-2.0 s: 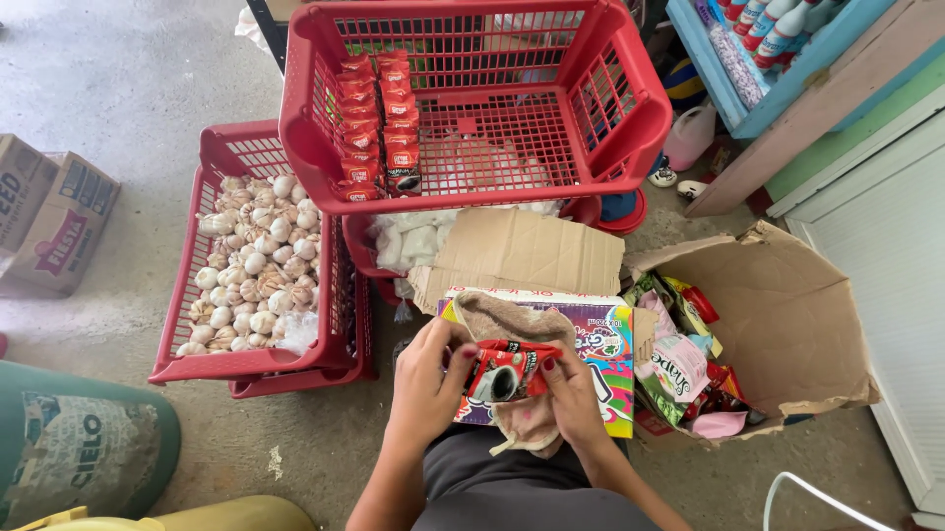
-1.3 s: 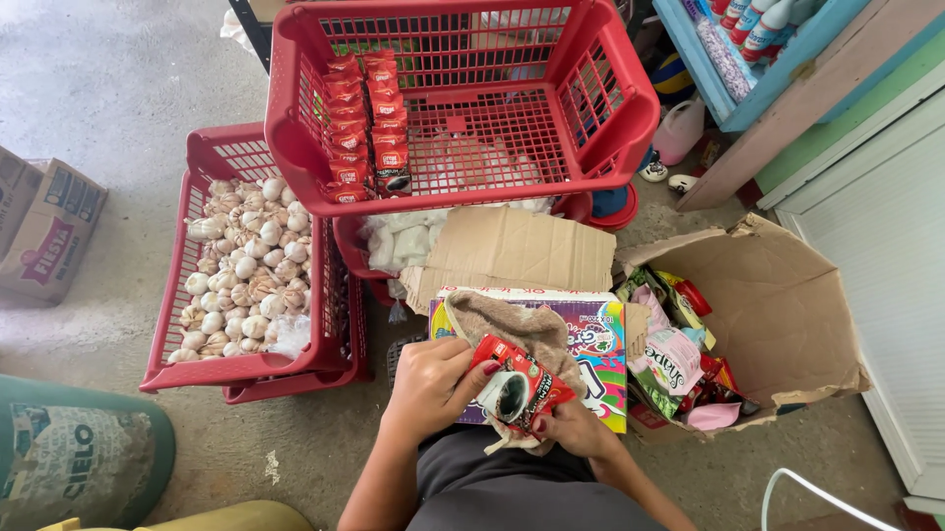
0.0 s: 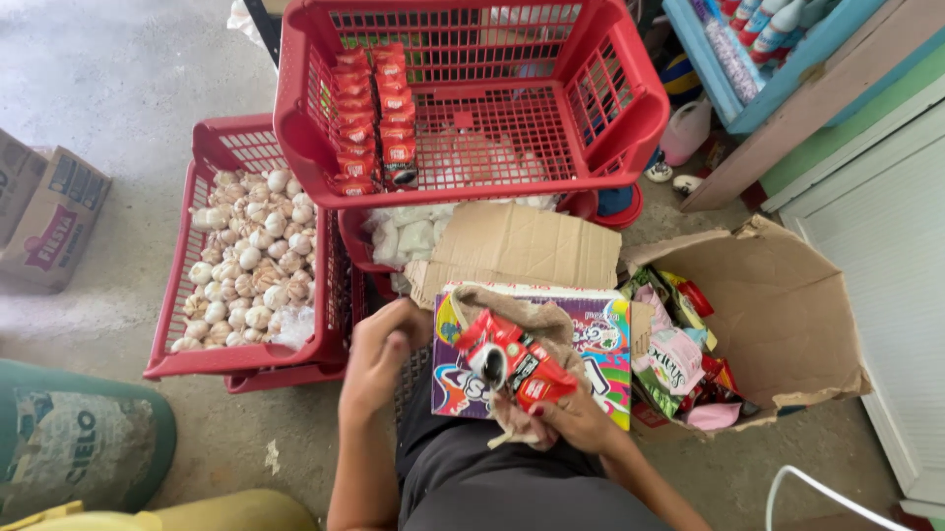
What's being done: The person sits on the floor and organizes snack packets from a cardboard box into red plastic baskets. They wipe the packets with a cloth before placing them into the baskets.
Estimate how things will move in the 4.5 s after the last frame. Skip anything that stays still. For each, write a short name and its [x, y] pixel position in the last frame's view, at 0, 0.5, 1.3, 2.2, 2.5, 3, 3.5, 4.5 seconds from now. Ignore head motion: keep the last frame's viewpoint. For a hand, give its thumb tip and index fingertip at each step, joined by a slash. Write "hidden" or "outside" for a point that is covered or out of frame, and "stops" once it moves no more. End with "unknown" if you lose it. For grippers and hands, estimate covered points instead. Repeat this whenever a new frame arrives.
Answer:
red coffee sachet: [514, 363] [503, 345] [477, 351] [502, 330] [497, 341] [532, 322] [453, 134] [426, 137]
left hand: [405, 332]/[419, 336] [469, 317]/[465, 311] [455, 311]/[456, 315] [462, 311]/[453, 319] [463, 327]/[439, 345] [491, 352]/[474, 344] [403, 243]/[401, 226] [410, 146]/[417, 127]
right hand: [534, 403]/[533, 389] [529, 381]/[542, 336] [499, 380]/[494, 356] [541, 354]/[528, 377] [537, 366]/[531, 390] [568, 337]/[558, 324] [476, 145]/[477, 129] [427, 158]/[436, 142]

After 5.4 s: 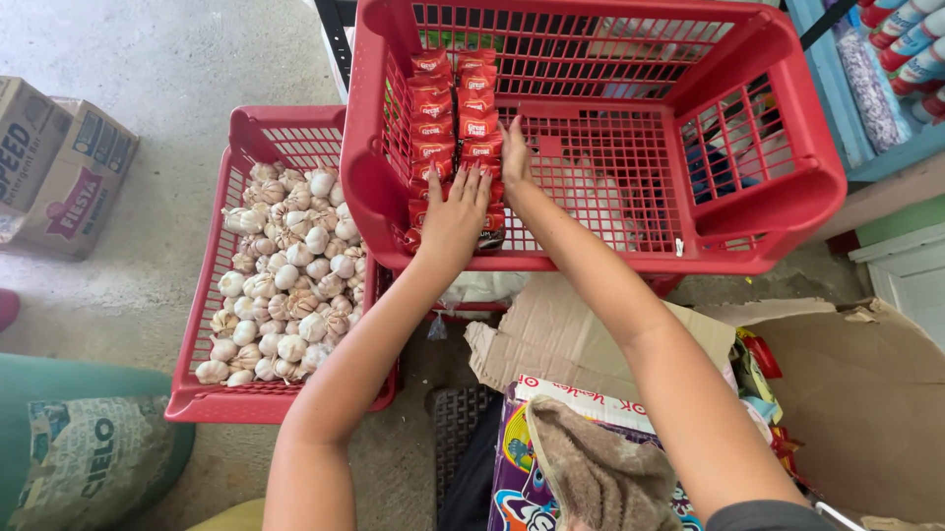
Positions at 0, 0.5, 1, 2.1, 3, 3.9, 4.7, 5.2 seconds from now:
red coffee sachet: hidden hidden hidden hidden hidden [660, 374] [658, 376] [734, 383]
pink and green Snapea snack bag: [723, 458] [723, 458] [723, 458] [723, 458] [735, 428] outside stops
left hand: [472, 214]/[484, 172] [473, 214]/[485, 172] [469, 218]/[486, 175] [455, 201]/[451, 197] [520, 333]/[527, 322] [593, 361]/[606, 346] [620, 360]/[635, 345] [585, 393]/[600, 366]
right hand: [523, 117]/[494, 117] [517, 124]/[492, 122] [560, 111]/[541, 105] [857, 352]/[787, 351] [706, 449]/[704, 447] [693, 427]/[696, 419] [655, 393]/[659, 373] [671, 404]/[672, 402]

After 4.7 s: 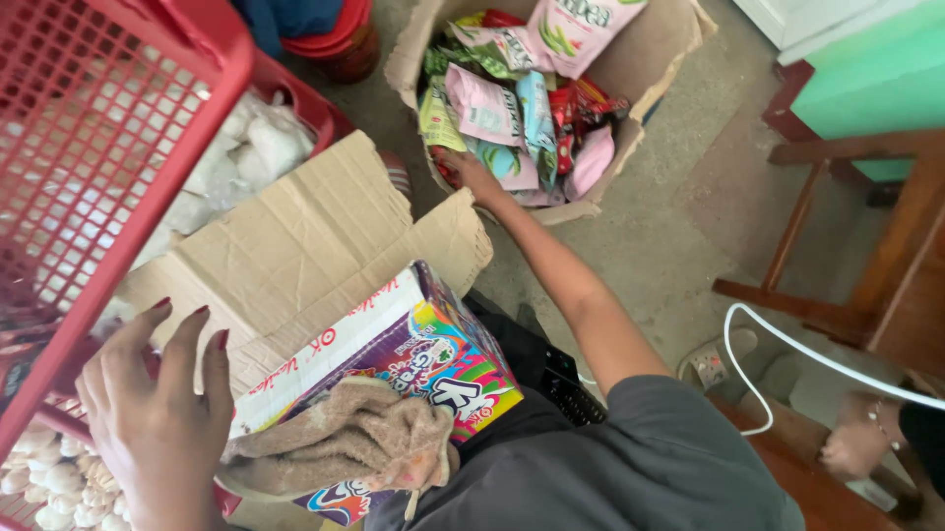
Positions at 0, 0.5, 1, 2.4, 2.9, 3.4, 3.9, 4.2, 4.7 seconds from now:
red coffee sachet: [444, 164] [454, 141] [476, 87] [217, 505] [248, 489] [338, 512] outside [283, 499] [275, 507]
beige wiping cloth: [354, 442] [354, 442] [354, 442] [305, 447] [276, 475] [321, 499] [323, 464] [334, 505] [356, 467]
left hand: [211, 343]/[196, 323] [188, 425]/[158, 404] [219, 504]/[130, 483] outside/[186, 455] [208, 520]/[197, 452] [344, 525]/[336, 482] outside/[152, 500] outside/[247, 483] outside/[203, 513]
right hand: [454, 181]/[442, 160] [482, 168]/[483, 163] [517, 132]/[544, 120] [350, 505]/[281, 479] [346, 526]/[287, 489] [322, 522]/[287, 466] [355, 494]/[317, 454] [340, 507]/[295, 481] [335, 475]/[293, 377]

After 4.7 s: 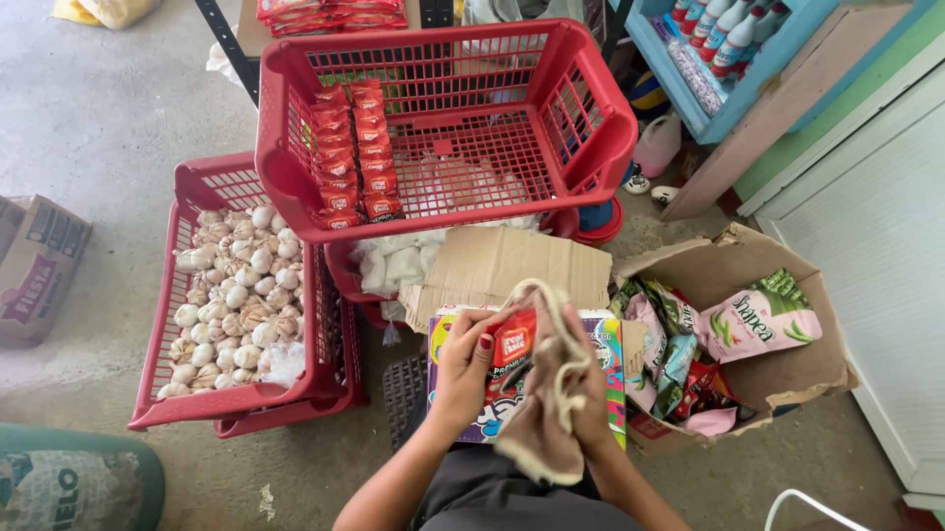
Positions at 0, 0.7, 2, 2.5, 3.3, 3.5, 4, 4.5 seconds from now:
red coffee sachet: [509, 358] [549, 388] [497, 441] [496, 446] [501, 505] stops
beige wiping cloth: [549, 383] [545, 394] [535, 448] [534, 449] [503, 455] stops
left hand: [503, 337]/[516, 315] [465, 327]/[445, 316] [486, 416]/[474, 399] [487, 416]/[472, 400] [433, 343]/[415, 340] [434, 344]/[418, 340] [442, 346]/[426, 342] [445, 351]/[430, 344]
right hand: [563, 361]/[564, 311] [558, 405]/[571, 367] [519, 462]/[508, 355] [515, 464]/[504, 353] [527, 519]/[523, 438] [532, 519]/[524, 438] [530, 517]/[523, 432] [525, 511]/[516, 424]

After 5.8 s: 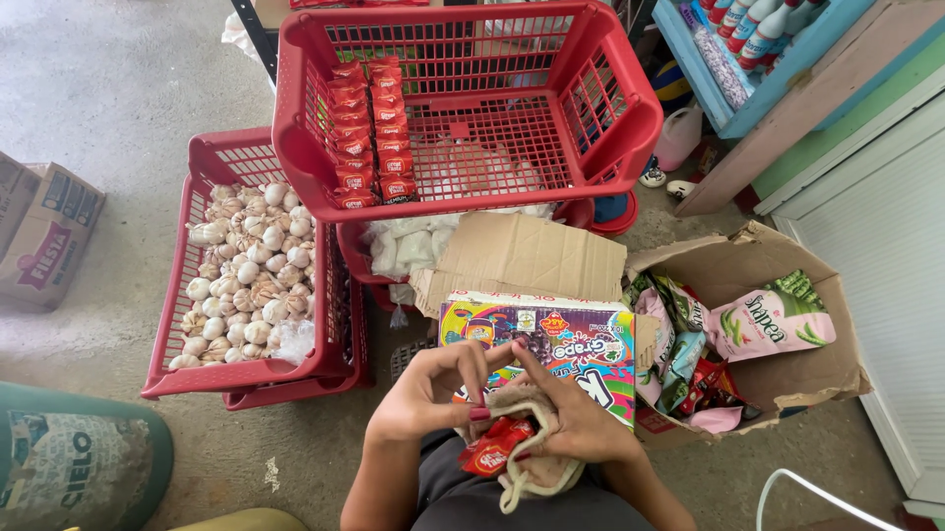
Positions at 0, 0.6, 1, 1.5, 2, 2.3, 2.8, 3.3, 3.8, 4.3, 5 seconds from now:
red coffee sachet: [495, 447] [512, 449] [490, 425] [524, 339] [497, 345] [487, 334] [494, 350] [482, 350] [517, 344] [473, 324] [476, 339]
beige wiping cloth: [532, 445] [528, 422] [537, 441] [547, 351] [583, 371] [516, 372] [511, 375] [494, 423] [546, 383] [490, 378] [521, 373]
left hand: [476, 404]/[468, 394] [480, 375]/[473, 368] [490, 401]/[495, 392] [522, 359]/[516, 311] [453, 318]/[471, 323] [450, 309]/[471, 317] [488, 330]/[489, 339] [439, 327]/[455, 330] [481, 347]/[498, 305] [444, 319]/[480, 325] [439, 311]/[466, 319]
right hand: [518, 464]/[516, 344] [537, 452]/[535, 340] [511, 434]/[521, 319] [539, 363]/[558, 326] [612, 377]/[637, 353] [509, 401]/[529, 370] [515, 373]/[528, 325] [502, 405]/[515, 353] [533, 386]/[569, 354] [485, 416]/[500, 373] [572, 388]/[567, 368]

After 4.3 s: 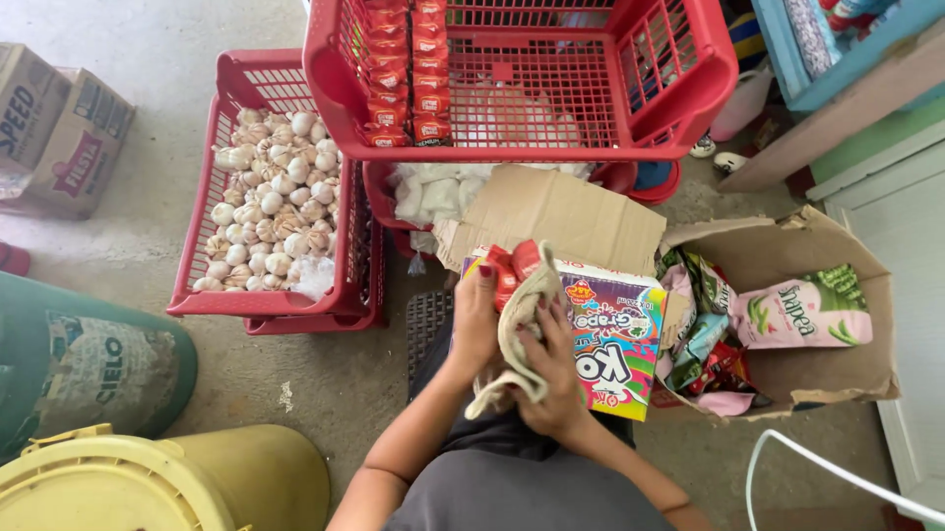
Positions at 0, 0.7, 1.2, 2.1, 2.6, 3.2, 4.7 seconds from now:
red coffee sachet: [509, 276] [509, 292] [545, 303] [551, 323] [519, 284] [541, 308] [529, 323]
beige wiping cloth: [521, 332] [548, 331] [563, 321] [582, 313] [536, 346] [567, 321] [559, 332]
left hand: [479, 267]/[515, 278] [473, 259]/[500, 270] [508, 268]/[527, 262] [532, 285]/[551, 281] [483, 248]/[508, 264] [521, 273]/[540, 285] [508, 285]/[533, 287]
right hand: [512, 369]/[533, 328] [599, 353]/[596, 333] [555, 343]/[588, 307] [559, 335]/[595, 284] [523, 373]/[527, 337] [549, 332]/[578, 289] [531, 362]/[549, 327]

